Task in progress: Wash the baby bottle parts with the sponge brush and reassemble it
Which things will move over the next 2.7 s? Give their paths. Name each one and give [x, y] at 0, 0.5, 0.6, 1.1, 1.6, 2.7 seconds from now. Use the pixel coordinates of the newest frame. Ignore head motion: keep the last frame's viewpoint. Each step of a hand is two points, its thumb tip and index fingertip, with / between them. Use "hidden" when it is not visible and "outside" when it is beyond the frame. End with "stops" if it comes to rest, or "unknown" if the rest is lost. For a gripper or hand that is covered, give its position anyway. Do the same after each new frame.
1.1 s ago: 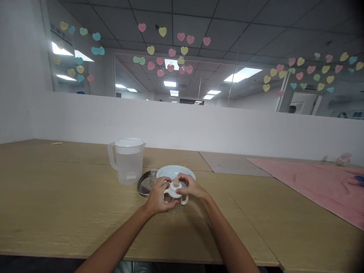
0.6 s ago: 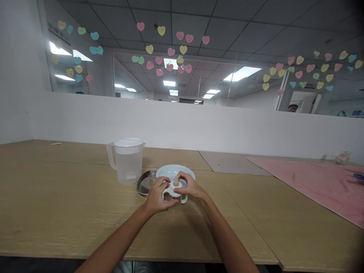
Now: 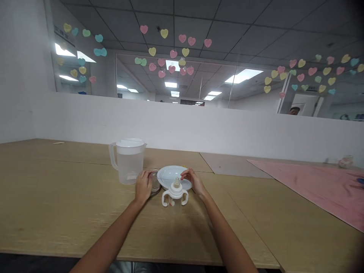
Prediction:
clear plastic bottle cap: [153, 179] [154, 182] [154, 181] [149, 165] [177, 182] [176, 183]
left hand: [152, 175]/[155, 172] [156, 185]/[158, 173] [156, 184]/[157, 174] [151, 171]/[148, 166] [172, 189]/[175, 179] [174, 190]/[174, 175]
right hand: [190, 168]/[182, 175] [187, 169]/[181, 179] [187, 169]/[181, 179] [189, 169]/[183, 175] [179, 187]/[182, 171] [179, 185]/[178, 174]

